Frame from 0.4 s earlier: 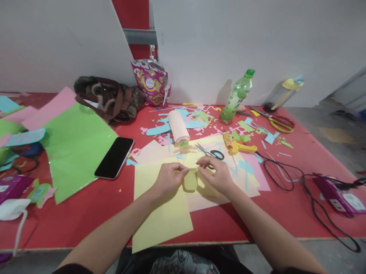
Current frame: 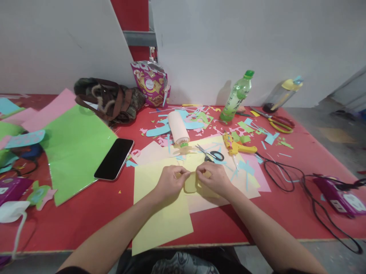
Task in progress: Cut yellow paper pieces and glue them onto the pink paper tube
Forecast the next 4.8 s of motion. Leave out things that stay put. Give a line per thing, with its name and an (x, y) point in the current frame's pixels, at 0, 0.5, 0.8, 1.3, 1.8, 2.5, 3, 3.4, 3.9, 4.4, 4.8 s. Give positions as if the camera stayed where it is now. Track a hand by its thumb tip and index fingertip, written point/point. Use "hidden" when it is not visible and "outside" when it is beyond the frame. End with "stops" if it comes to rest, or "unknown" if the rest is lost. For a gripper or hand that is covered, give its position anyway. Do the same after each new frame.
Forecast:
small yellow paper piece: (191, 180) (192, 181) (194, 174) (193, 178) (191, 178) (192, 180) (194, 180) (194, 179) (193, 179) (195, 161) (189, 167)
left hand: (190, 171)/(192, 178) (192, 172)/(193, 178) (186, 162)/(187, 168) (192, 174)/(193, 181) (189, 174)/(191, 181) (189, 176)/(190, 181) (188, 180)/(189, 186) (188, 177)/(189, 183) (191, 176)/(191, 181) (180, 157)/(180, 155) (191, 163)/(185, 170)
right hand: (201, 169)/(200, 175) (198, 170)/(196, 175) (203, 165)/(201, 171) (196, 172)/(197, 162) (201, 175)/(194, 174) (200, 176)/(201, 177) (200, 177)/(200, 180) (201, 178)/(200, 179) (200, 175)/(198, 175) (204, 165)/(204, 164) (198, 171)/(197, 164)

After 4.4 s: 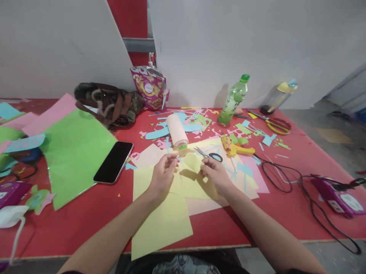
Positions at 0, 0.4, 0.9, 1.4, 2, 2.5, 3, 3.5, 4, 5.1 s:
small yellow paper piece: (193, 163) (188, 169) (186, 172) (188, 171) (186, 173) (186, 171) (185, 168) (186, 169) (185, 169) (174, 160)
yellow hot glue gun: (234, 149) (234, 149) (234, 149) (234, 149) (234, 149) (234, 149) (234, 149) (234, 149) (234, 149) (236, 140)
left hand: (179, 159)/(179, 157) (190, 166)/(184, 172) (188, 168)/(179, 175) (188, 168)/(184, 175) (189, 171)/(183, 176) (188, 165)/(183, 169) (187, 163)/(184, 167) (188, 165)/(186, 167) (188, 163)/(186, 167) (183, 158)/(179, 164)
right hand: (202, 167)/(203, 166) (196, 173)/(195, 166) (193, 180)/(196, 181) (195, 175)/(199, 176) (195, 179)/(195, 184) (196, 173)/(198, 179) (202, 169)/(199, 172) (196, 171)/(198, 171) (204, 162)/(203, 164) (229, 151)/(229, 150)

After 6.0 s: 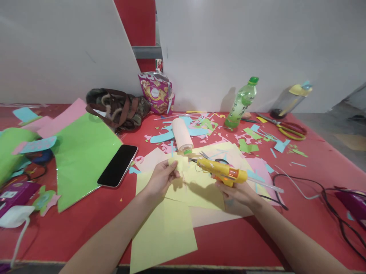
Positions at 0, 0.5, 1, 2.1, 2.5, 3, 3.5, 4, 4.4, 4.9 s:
right hand: (214, 182)/(213, 181) (213, 184)/(213, 181) (214, 182)/(214, 181) (213, 182)/(221, 186) (214, 183)/(220, 187) stops

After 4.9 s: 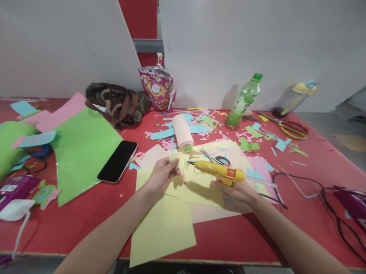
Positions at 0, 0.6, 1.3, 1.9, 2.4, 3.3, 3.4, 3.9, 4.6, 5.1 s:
small yellow paper piece: (182, 161) (182, 162) (180, 160) (180, 160) (180, 160) (180, 160) (180, 160) (179, 160) (179, 159) (188, 153)
yellow hot glue gun: (220, 170) (219, 172) (222, 171) (220, 172) (220, 173) (219, 174) (219, 174) (218, 172) (232, 153) (245, 153)
left hand: (184, 157)/(181, 163) (185, 157)/(180, 163) (183, 157)/(179, 161) (184, 156)/(179, 162) (184, 157)/(179, 163) (183, 157)/(178, 162) (183, 157)/(178, 162) (183, 157)/(179, 161) (182, 159)/(180, 162) (185, 160)/(192, 147)
right hand: (213, 182)/(223, 185) (214, 182)/(222, 188) (214, 181)/(217, 184) (214, 182)/(216, 183) (214, 182)/(215, 185) (214, 183)/(220, 187) (214, 183)/(220, 186) (214, 180)/(217, 184) (235, 160)/(239, 154) (212, 160)/(209, 156)

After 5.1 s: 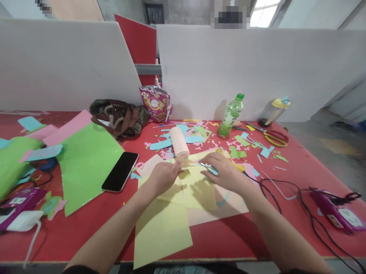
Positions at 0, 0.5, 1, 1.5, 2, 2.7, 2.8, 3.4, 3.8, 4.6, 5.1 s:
small yellow paper piece: (184, 162) (188, 156) (214, 141) (218, 136) (189, 145) (181, 151) (181, 151) (180, 155) (179, 156) (179, 153) (177, 149)
pink paper tube with blue wings: (179, 142) (179, 142) (180, 144) (182, 152) (185, 166) (184, 166) (184, 166) (184, 167) (184, 167) (183, 166) (180, 164)
left hand: (182, 168)/(187, 157) (186, 161)/(194, 148) (172, 139)/(185, 137) (187, 155)/(190, 156) (196, 177)/(203, 172) (203, 187)/(206, 175) (203, 187)/(206, 175) (202, 187)/(205, 176) (202, 187)/(205, 176) (196, 185)/(201, 178) (188, 179)/(193, 182)
right hand: (204, 168)/(202, 164) (193, 160)/(189, 164) (223, 134)/(222, 141) (228, 132)/(226, 140) (198, 142)/(197, 149) (187, 144)/(188, 151) (187, 144)/(188, 151) (186, 148)/(186, 152) (186, 149)/(185, 153) (182, 156)/(183, 151) (215, 168)/(211, 169)

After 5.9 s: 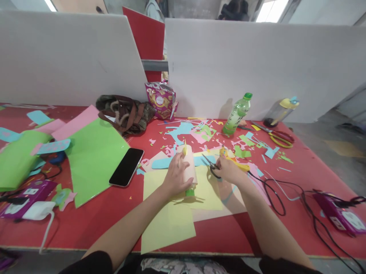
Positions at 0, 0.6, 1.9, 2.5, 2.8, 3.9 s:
black-handled scissors: (212, 167) (197, 174) (196, 166) (196, 167) (196, 166) (192, 166)
right hand: (217, 169)/(217, 167) (203, 166)/(202, 165) (200, 171)/(198, 163) (202, 171)/(195, 163) (202, 168)/(195, 161) (197, 170)/(191, 165)

